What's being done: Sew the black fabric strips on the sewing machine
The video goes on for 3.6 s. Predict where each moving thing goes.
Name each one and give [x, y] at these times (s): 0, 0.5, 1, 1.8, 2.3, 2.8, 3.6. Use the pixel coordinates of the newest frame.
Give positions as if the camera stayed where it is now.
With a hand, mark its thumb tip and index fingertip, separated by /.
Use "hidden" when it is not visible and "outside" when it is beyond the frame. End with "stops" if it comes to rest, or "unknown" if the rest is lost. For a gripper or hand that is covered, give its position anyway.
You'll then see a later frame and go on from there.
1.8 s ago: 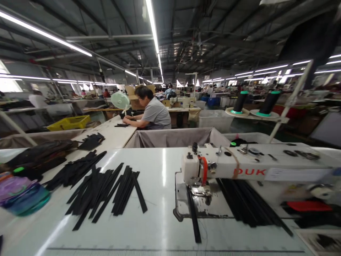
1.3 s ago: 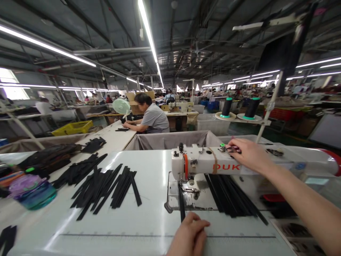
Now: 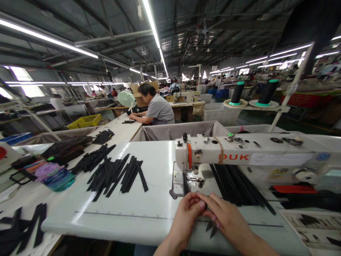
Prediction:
pink-handled thread snips: [236, 172] [226, 213] [224, 243] outside [259, 245] [253, 243] [244, 241]
metal bobbin case: [209, 202] [215, 203] [210, 221] [224, 223] [232, 224] [223, 217] [229, 245]
bobbin wound with black thread: hidden hidden hidden [211, 223] [235, 227] hidden hidden
right hand: [213, 210]/[197, 196] [219, 207]/[210, 200] [213, 226]/[207, 215] [231, 239]/[218, 220] [238, 226]/[238, 224] [232, 224]/[227, 223] [225, 220]/[227, 230]

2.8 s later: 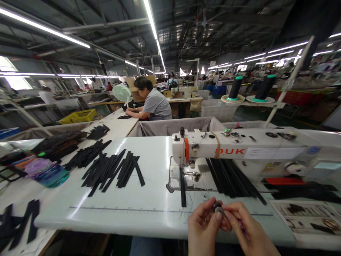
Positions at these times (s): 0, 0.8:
pink-handled thread snips: [246, 232] [238, 229]
metal bobbin case: [218, 208] [223, 234]
left hand: [222, 213]/[216, 201] [221, 229]/[215, 213]
right hand: [227, 214]/[221, 213] [220, 211]/[221, 220]

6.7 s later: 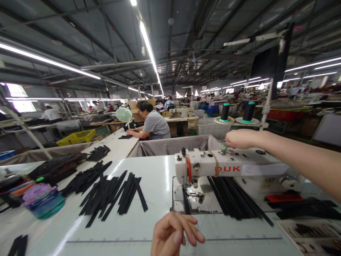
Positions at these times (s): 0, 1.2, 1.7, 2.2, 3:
left hand: [181, 229]/[184, 244] [223, 204]/[228, 208] [219, 186]/[224, 190] [180, 215]/[180, 226] unknown

